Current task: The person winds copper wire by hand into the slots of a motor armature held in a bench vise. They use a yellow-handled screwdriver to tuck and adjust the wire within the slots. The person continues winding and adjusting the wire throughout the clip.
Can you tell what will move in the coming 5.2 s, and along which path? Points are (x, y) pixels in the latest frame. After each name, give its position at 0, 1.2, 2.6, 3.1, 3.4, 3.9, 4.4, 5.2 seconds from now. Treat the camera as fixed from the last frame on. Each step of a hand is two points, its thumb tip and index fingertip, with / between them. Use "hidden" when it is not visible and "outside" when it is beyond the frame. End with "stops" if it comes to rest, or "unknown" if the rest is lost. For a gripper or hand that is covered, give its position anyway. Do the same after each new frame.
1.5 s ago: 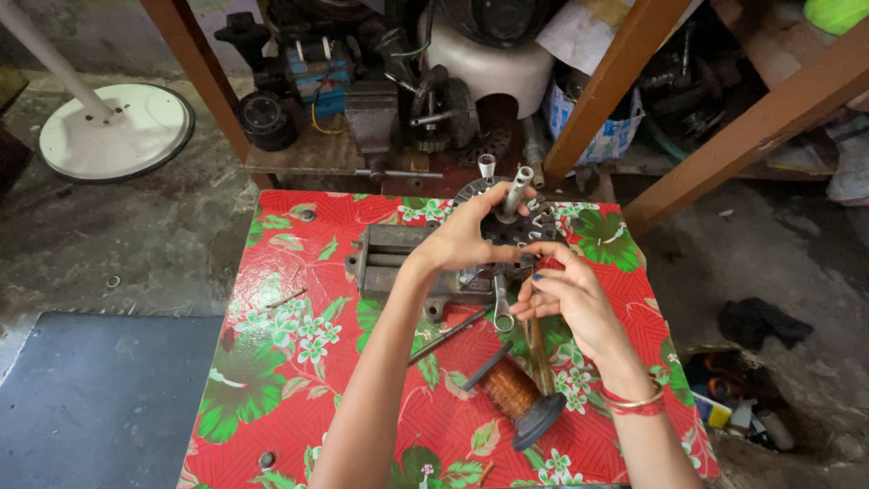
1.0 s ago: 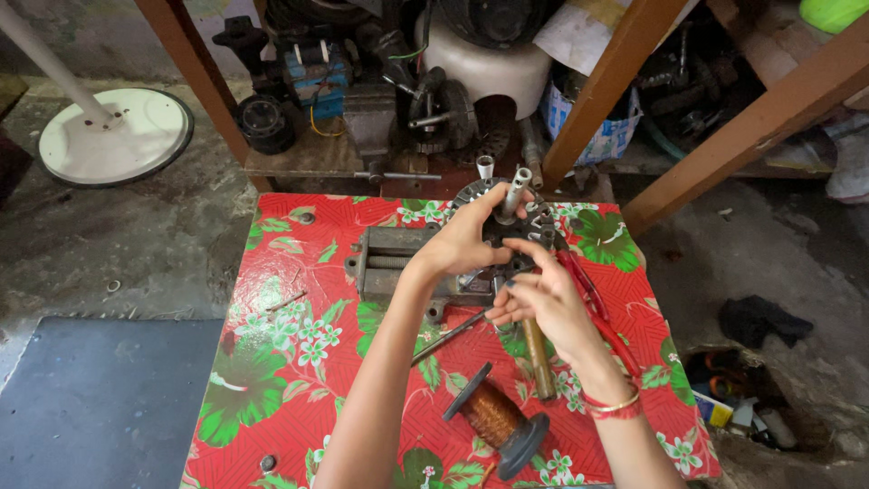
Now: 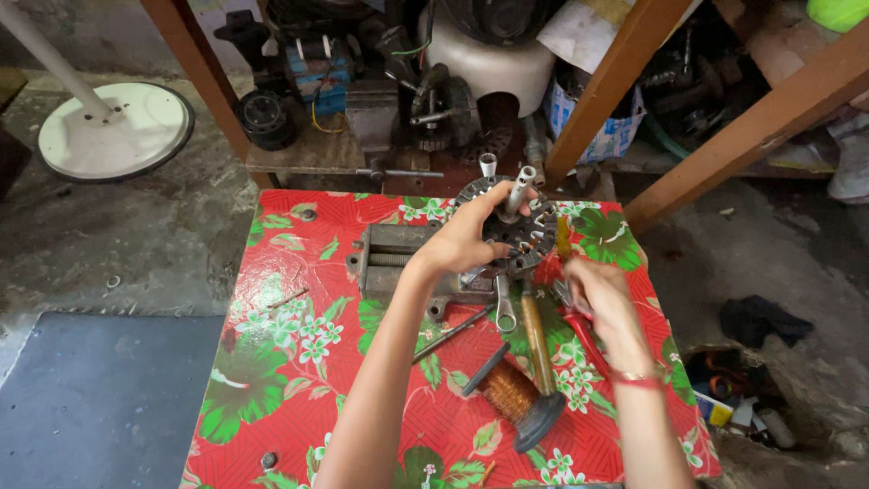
yellow-handled screwdriver: (565, 250) (600, 252) stops
spool of copper wire: (512, 394) (512, 394) (512, 394) (512, 386) (512, 375) (508, 377) (505, 378) (448, 396)
left hand: (507, 254)/(531, 195) (506, 250)/(526, 198) (503, 244)/(525, 198) (503, 248)/(523, 198) (500, 246)/(519, 197) (504, 255)/(516, 195) stops
right hand: (568, 264)/(563, 278) (553, 279)/(547, 281) (543, 276)/(528, 271) (538, 260)/(525, 258) (534, 249)/(519, 259) (529, 235)/(511, 249) (522, 234)/(505, 249) (517, 251)/(508, 241)

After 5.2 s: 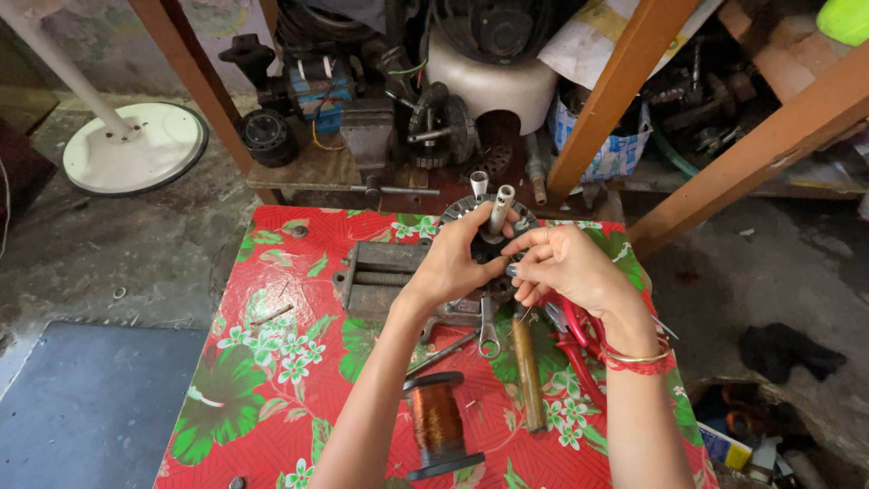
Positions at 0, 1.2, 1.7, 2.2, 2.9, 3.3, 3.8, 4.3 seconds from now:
spool of copper wire: (439, 421) (433, 421) (458, 417) (478, 411) stops
left hand: (508, 259)/(510, 218) (501, 269)/(514, 215) (491, 267)/(514, 214) (491, 267)/(513, 217) (496, 267)/(513, 214) (496, 267)/(513, 214) (498, 271)/(510, 216) (501, 275)/(509, 217)
right hand: (517, 270)/(507, 260) (497, 300)/(517, 289) (486, 307)/(510, 304) (483, 308)/(497, 306) (498, 309)/(496, 299) (512, 306)/(507, 299) (529, 294)/(530, 283) (540, 286)/(531, 288)

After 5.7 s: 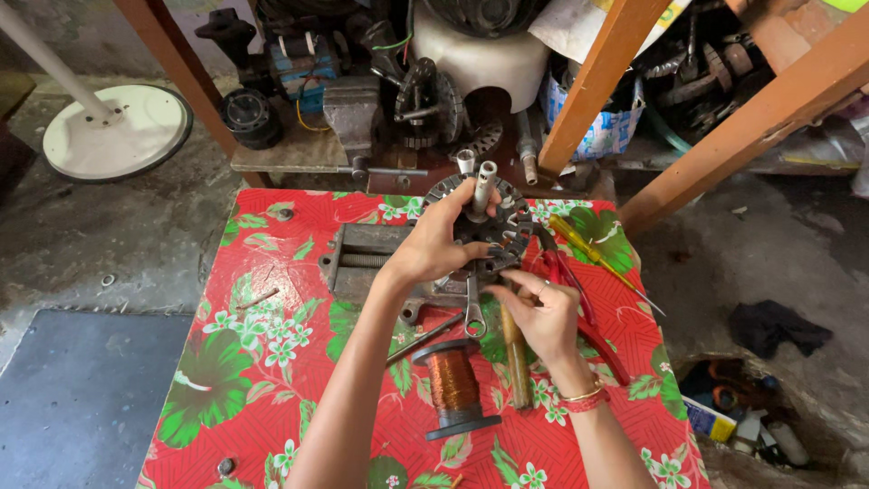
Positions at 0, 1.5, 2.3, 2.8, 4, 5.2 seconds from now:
left hand: (490, 255)/(491, 201) (491, 235)/(482, 179) (515, 356)/(486, 289) (512, 288)/(517, 267) (501, 235)/(477, 171) (483, 243)/(483, 189)
right hand: (498, 290)/(505, 275) (519, 272)/(516, 266) (525, 267)/(524, 266) (522, 268)/(521, 268) (519, 271)/(517, 266) (535, 249)/(519, 257)

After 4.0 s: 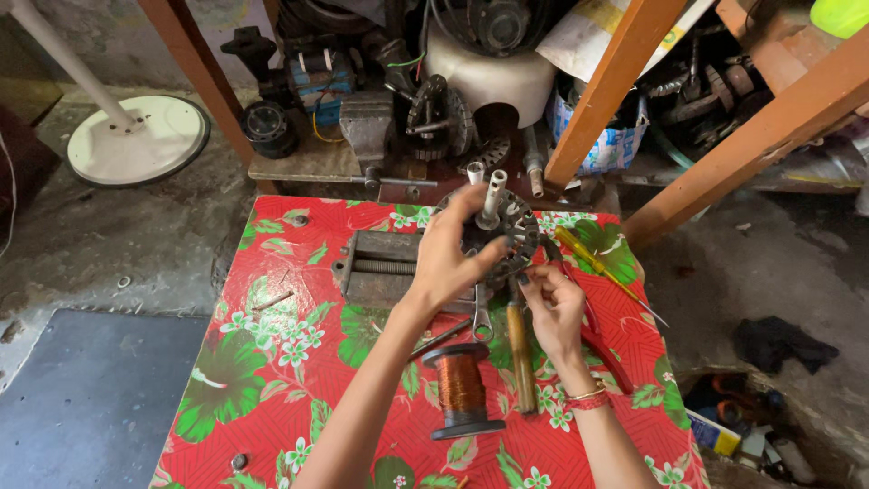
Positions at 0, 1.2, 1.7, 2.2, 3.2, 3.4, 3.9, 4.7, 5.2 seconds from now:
spool of copper wire: (462, 387) (471, 386) (482, 388) (472, 396) (435, 411) (451, 409) (492, 406) stops
left hand: (508, 245)/(485, 183) (489, 253)/(491, 200) (484, 253)/(484, 201) (477, 258)/(481, 204) (478, 255)/(479, 204) (479, 257)/(479, 204) (498, 270)/(481, 201) stops
right hand: (525, 281)/(523, 277) (540, 259)/(524, 268) (545, 238)/(528, 261) (520, 253)/(511, 261) (538, 295)/(527, 299) (552, 296)/(532, 296) (514, 291)/(519, 297) (532, 279)/(538, 294) (527, 280)/(530, 292)

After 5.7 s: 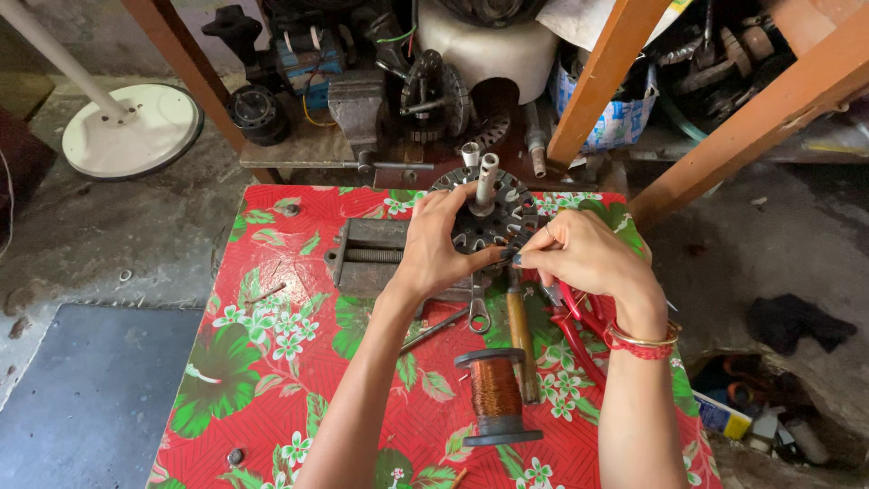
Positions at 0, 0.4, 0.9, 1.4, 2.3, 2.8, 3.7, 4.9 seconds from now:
spool of copper wire: (496, 393) (496, 393) (496, 393) (496, 393) (496, 393) (466, 398) (465, 378) (465, 378)
left hand: (497, 253)/(477, 181) (499, 254)/(478, 183) (496, 269)/(478, 181) (499, 269)/(477, 185) (483, 236)/(476, 184) (475, 249)/(471, 186) (481, 251)/(479, 186) (488, 248)/(479, 186)
right hand: (527, 262)/(523, 268) (526, 258)/(527, 263) (532, 270)/(540, 277) (534, 271)/(540, 279) (516, 243)/(506, 246) (494, 278)/(490, 281) (499, 282)/(499, 286) (532, 257)/(530, 249)

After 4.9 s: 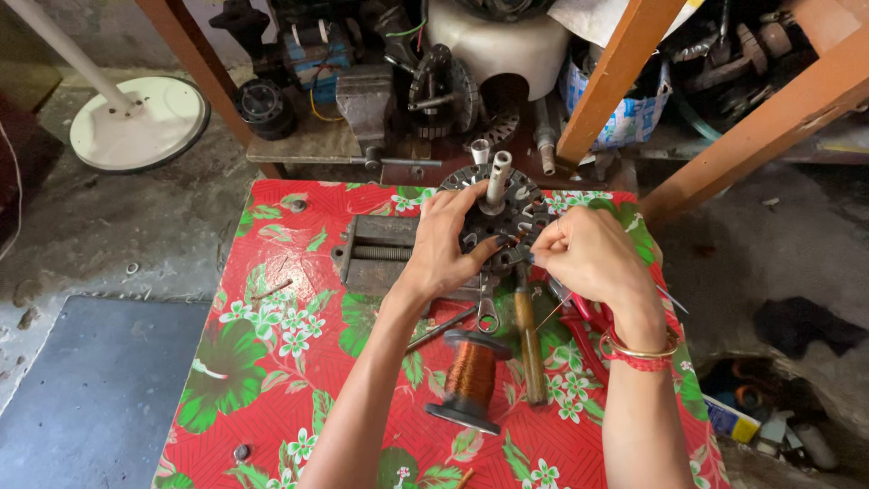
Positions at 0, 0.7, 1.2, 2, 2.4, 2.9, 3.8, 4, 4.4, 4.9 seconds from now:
spool of copper wire: (471, 378) (471, 378) (471, 378) (471, 378) (471, 378) (471, 378) (507, 377) (504, 378) (486, 380) (486, 380)
right hand: (540, 256)/(537, 248) (516, 227)/(509, 239) (510, 256)/(490, 239) (508, 278)/(504, 278) (500, 282)/(494, 278) (533, 273)/(512, 265) (535, 249)/(534, 263) (535, 251)/(531, 262) (541, 224)/(513, 225) (523, 249)/(512, 246)

